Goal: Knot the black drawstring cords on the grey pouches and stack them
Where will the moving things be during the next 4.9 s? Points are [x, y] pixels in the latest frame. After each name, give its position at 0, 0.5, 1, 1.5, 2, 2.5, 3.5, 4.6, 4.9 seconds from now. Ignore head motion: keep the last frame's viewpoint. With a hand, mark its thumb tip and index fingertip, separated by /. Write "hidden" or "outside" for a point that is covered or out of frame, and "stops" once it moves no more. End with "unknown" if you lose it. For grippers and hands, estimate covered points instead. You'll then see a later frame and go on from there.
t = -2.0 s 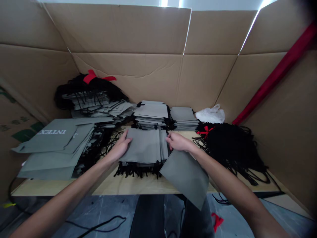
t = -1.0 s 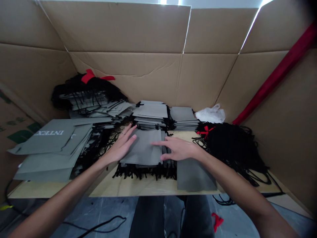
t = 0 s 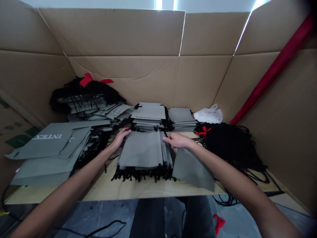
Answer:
grey drawstring pouch: [192, 168] [184, 157] [183, 158] [183, 156] [184, 157] [200, 169] [194, 172] [196, 141] [197, 133]
left hand: [133, 130]/[131, 128] [135, 131]/[134, 130] [136, 131]/[135, 129] [156, 174]/[162, 146] [153, 169]/[157, 142] [134, 143]/[131, 132] [131, 134]/[125, 128] [145, 105]/[150, 100] unknown
right hand: [162, 141]/[166, 142] [154, 136]/[155, 131] [153, 136]/[155, 131] [155, 134]/[157, 132] [154, 134]/[156, 131] [170, 145]/[174, 146] [165, 144]/[168, 143] unknown

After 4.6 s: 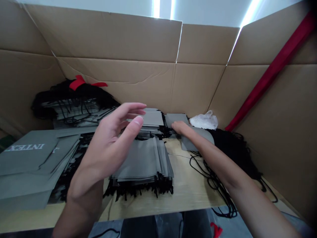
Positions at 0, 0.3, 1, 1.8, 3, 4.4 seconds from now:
grey drawstring pouch: [195, 149] [195, 140] [194, 148] [188, 181] [176, 176] [173, 179]
grey drawstring pouch: [176, 119] [176, 122] [161, 179] [166, 163] [154, 171] [150, 176]

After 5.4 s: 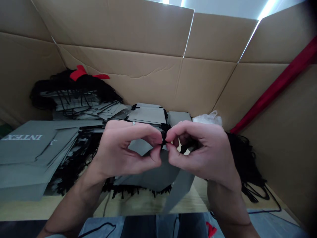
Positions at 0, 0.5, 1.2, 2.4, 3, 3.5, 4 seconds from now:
grey drawstring pouch: [179, 186] [179, 182] [178, 183] [176, 163] [190, 186] [188, 190] [200, 198]
grey drawstring pouch: [151, 173] [156, 168] [155, 168] [154, 163] [165, 161] [161, 167] [163, 168]
left hand: [157, 146]/[161, 145] [160, 142]/[164, 142] [160, 145]/[165, 147] [178, 142]/[175, 128] [169, 141]/[177, 133] [171, 146]/[174, 141] [170, 146]/[174, 139]
right hand: [171, 145]/[170, 144] [172, 139]/[170, 141] [174, 141]/[171, 146] [174, 135]/[173, 141] [176, 135]/[177, 137] [175, 135]/[177, 141] [172, 137]/[172, 136]

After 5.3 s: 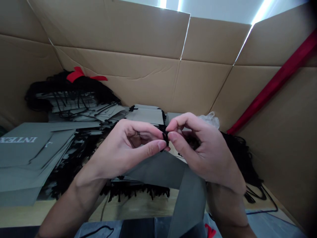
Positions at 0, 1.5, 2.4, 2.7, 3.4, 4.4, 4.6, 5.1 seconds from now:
grey drawstring pouch: [191, 200] [182, 187] [199, 196] [209, 200] [199, 197] [196, 200] [190, 193] [197, 197]
grey drawstring pouch: [159, 171] [155, 163] [166, 174] [162, 190] [162, 175] [161, 176] [161, 171] [161, 182]
left hand: [168, 145]/[170, 143] [158, 143]/[160, 142] [166, 150]/[171, 152] [161, 154]/[165, 155] [167, 143]/[165, 145] [168, 143]/[165, 149] [168, 144]/[167, 150] [166, 144]/[163, 158]
right hand: [170, 137]/[171, 138] [170, 142]/[172, 139] [165, 159]/[170, 146] [166, 163]/[175, 140] [167, 142]/[173, 140] [166, 140]/[170, 135] [166, 137]/[173, 133] [162, 156]/[167, 147]

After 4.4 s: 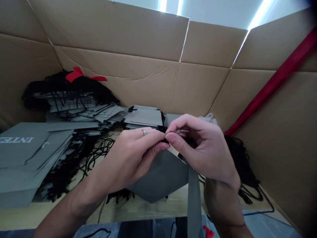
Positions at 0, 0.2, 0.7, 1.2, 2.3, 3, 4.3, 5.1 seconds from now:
grey drawstring pouch: [194, 200] [188, 193] [196, 198] [195, 191] [195, 189] [208, 185] [201, 184] [203, 180]
grey drawstring pouch: [159, 177] [160, 172] [159, 183] [162, 204] [156, 206] [168, 188] [169, 179] [187, 186]
left hand: [167, 144]/[164, 150] [167, 145]/[166, 151] [165, 145]/[162, 159] [165, 156]/[154, 173] [164, 147]/[147, 166] [165, 144]/[167, 153] [161, 139]/[169, 143] [163, 141]/[168, 147]
right hand: [165, 141]/[169, 136] [165, 138]/[172, 134] [161, 157]/[166, 148] [163, 157]/[170, 152] [171, 146]/[170, 124] [171, 139]/[177, 135] [168, 146]/[176, 125] [176, 140]/[175, 139]

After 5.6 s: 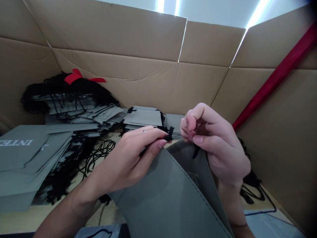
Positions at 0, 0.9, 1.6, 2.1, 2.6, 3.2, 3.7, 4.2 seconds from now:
grey drawstring pouch: [203, 178] hidden hidden hidden [191, 189] [198, 193] [198, 199] [202, 187]
grey drawstring pouch: [163, 198] [189, 194] [184, 194] [187, 202] [154, 196] [145, 211] [145, 213] [147, 208]
left hand: [164, 141]/[168, 145] [156, 143]/[164, 143] [155, 159]/[159, 160] [156, 156]/[158, 155] [168, 149]/[164, 160] [166, 160]/[161, 177] [162, 160]/[152, 175] [167, 153]/[160, 163]
right hand: [191, 143]/[192, 136] [174, 143]/[169, 143] [169, 155]/[165, 155] [166, 156]/[167, 152] [165, 157]/[169, 123] [164, 174]/[172, 160] [164, 190]/[163, 143] [162, 160]/[169, 150]

